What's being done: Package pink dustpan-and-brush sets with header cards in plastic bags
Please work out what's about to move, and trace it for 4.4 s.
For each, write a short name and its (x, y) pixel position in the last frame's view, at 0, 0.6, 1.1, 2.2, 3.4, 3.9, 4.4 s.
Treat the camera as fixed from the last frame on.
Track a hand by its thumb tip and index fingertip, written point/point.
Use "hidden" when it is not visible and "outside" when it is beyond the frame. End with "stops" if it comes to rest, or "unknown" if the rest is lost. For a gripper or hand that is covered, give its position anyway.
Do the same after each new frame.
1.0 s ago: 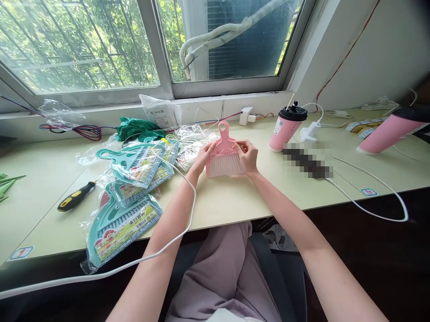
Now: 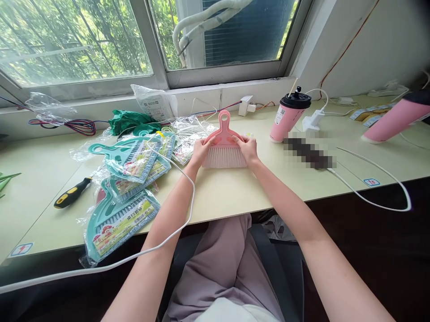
pink dustpan: (224, 147) (225, 148) (224, 147) (232, 152) (223, 159) (218, 141) (213, 132)
pink brush with white bristles: (224, 144) (226, 145) (224, 145) (232, 149) (222, 155) (217, 138) (211, 130)
yellow-green printed header card: hidden (249, 137) (249, 137) (249, 137) (249, 137) (245, 143) (245, 146)
left hand: (217, 136)/(215, 146) (219, 137)/(214, 148) (218, 137)/(211, 148) (226, 141)/(217, 152) (229, 137)/(223, 143) (211, 138)/(209, 142) (209, 137)/(205, 133)
right hand: (230, 135)/(230, 140) (232, 134)/(233, 140) (232, 134)/(234, 142) (232, 134)/(235, 143) (221, 141)/(228, 151) (243, 139)/(242, 136) (243, 146)/(244, 143)

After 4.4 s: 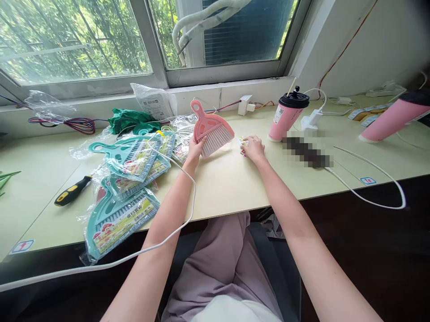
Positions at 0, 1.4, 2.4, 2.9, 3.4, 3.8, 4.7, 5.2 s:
pink dustpan: (212, 131) (217, 135) (218, 131) (219, 133) (222, 133) (222, 132) stops
pink brush with white bristles: (210, 129) (215, 132) (217, 129) (217, 131) (220, 131) (220, 130) (218, 128) (218, 128)
yellow-green printed header card: (245, 145) (251, 146) (228, 141) (226, 143) (228, 144) (226, 144) (226, 140) (226, 140)
left hand: (208, 136)/(205, 132) (212, 139)/(208, 134) (217, 138)/(212, 130) (214, 135)/(211, 131) (222, 143)/(215, 132) (221, 144)/(214, 133) (220, 141)/(212, 132) (219, 141)/(211, 132)
right hand: (242, 145)/(244, 142) (247, 151)/(248, 143) (227, 141)/(231, 143) (227, 146)/(228, 147) (228, 147)/(230, 150) (226, 146)/(233, 152) (231, 139)/(229, 142) (230, 138)/(229, 141)

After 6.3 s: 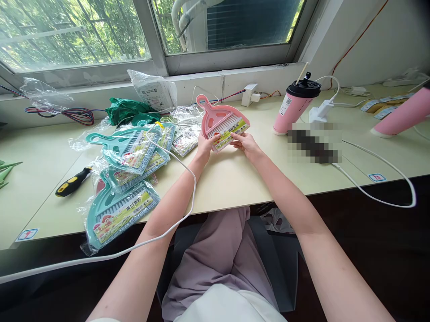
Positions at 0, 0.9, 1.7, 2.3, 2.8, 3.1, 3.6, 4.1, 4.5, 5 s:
pink dustpan: (223, 121) (238, 113) (242, 109) (226, 130) (223, 136) (224, 132) (226, 129) (232, 120) (228, 122) (226, 121)
pink brush with white bristles: (221, 119) (235, 110) (240, 106) (223, 129) (219, 134) (220, 130) (223, 127) (230, 117) (225, 119) (224, 119)
yellow-green printed header card: (230, 133) (243, 124) (247, 122) (237, 136) (233, 140) (235, 137) (235, 135) (238, 131) stops
clear plastic bag: (187, 120) (187, 120) (199, 110) (175, 113) (181, 110) (184, 103) (203, 109) (216, 111) stops
left hand: (221, 134)/(213, 126) (202, 121)/(211, 129) (198, 125)/(199, 122) (162, 129)/(164, 124) (167, 128)/(171, 123) (166, 126)/(171, 122) (207, 124)/(191, 112) (221, 131)/(208, 115) (227, 137)/(211, 113) (227, 137)/(212, 112)
right hand: (227, 132)/(230, 134) (241, 122)/(244, 127) (246, 121)/(249, 124) (235, 135)/(238, 133) (233, 140)/(234, 137) (232, 137)/(235, 136) (234, 136)/(237, 135) (236, 130)/(240, 131) (232, 131)/(239, 132) (236, 126)/(236, 128)

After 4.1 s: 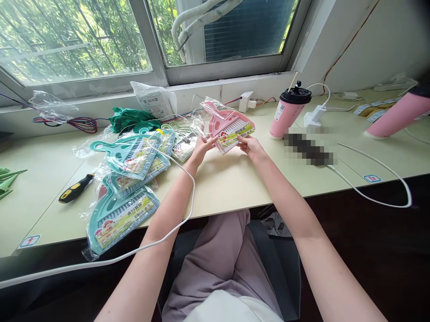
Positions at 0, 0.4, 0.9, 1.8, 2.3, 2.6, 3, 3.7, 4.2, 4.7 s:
pink dustpan: (229, 126) (225, 128) (224, 128) (226, 134) (222, 133) (219, 129) (222, 130) (233, 124) stops
pink brush with white bristles: (227, 123) (223, 125) (222, 125) (224, 132) (220, 130) (217, 127) (220, 129) (231, 121) stops
yellow-green printed header card: (235, 136) (233, 138) (233, 136) (229, 142) (225, 138) (223, 135) (227, 139) (235, 132) stops
clear plastic bag: (214, 118) (217, 117) (216, 117) (218, 120) (214, 119) (211, 116) (212, 118) (220, 115) stops
left hand: (219, 136)/(207, 122) (225, 142)/(209, 120) (224, 143)/(210, 119) (221, 148)/(208, 123) (215, 146)/(201, 123) (214, 142)/(203, 120) (219, 147)/(208, 121) (219, 135)/(222, 132) (219, 132)/(221, 135) (222, 139)/(221, 136)
right hand: (233, 136)/(238, 136) (230, 137)/(236, 138) (233, 131)/(233, 133) (242, 134)/(251, 132) (237, 136)/(237, 139) (236, 132)/(234, 134) (228, 143)/(228, 142) (237, 136)/(236, 133) stops

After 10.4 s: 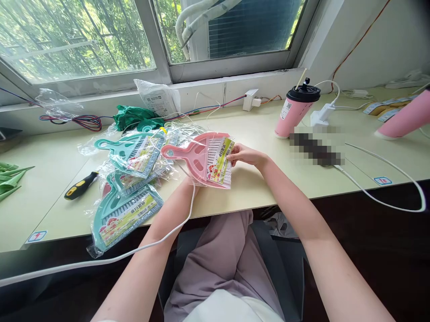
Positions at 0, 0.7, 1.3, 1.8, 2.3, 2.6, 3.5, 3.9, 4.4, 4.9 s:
pink dustpan: (205, 158) (217, 128) (233, 116) (237, 115) (239, 113) (239, 113) (233, 114) (239, 111) (241, 107) (242, 105)
pink brush with white bristles: (202, 157) (215, 126) (232, 113) (235, 112) (237, 110) (237, 110) (231, 110) (238, 107) (240, 104) (242, 102)
yellow-green printed header card: (221, 161) (225, 138) (237, 127) (240, 126) (242, 126) (242, 125) (237, 126) (242, 124) stops
clear plastic bag: hidden hidden (223, 103) (228, 102) (230, 101) (232, 101) (226, 92) (229, 98) (230, 90) (237, 87)
right hand: (226, 161)/(222, 160) (229, 139)/(227, 141) (237, 128)/(239, 132) (240, 127)/(242, 131) (242, 127)/(244, 130) (242, 127)/(244, 129) (238, 130)/(239, 130) (242, 127)/(246, 131) stops

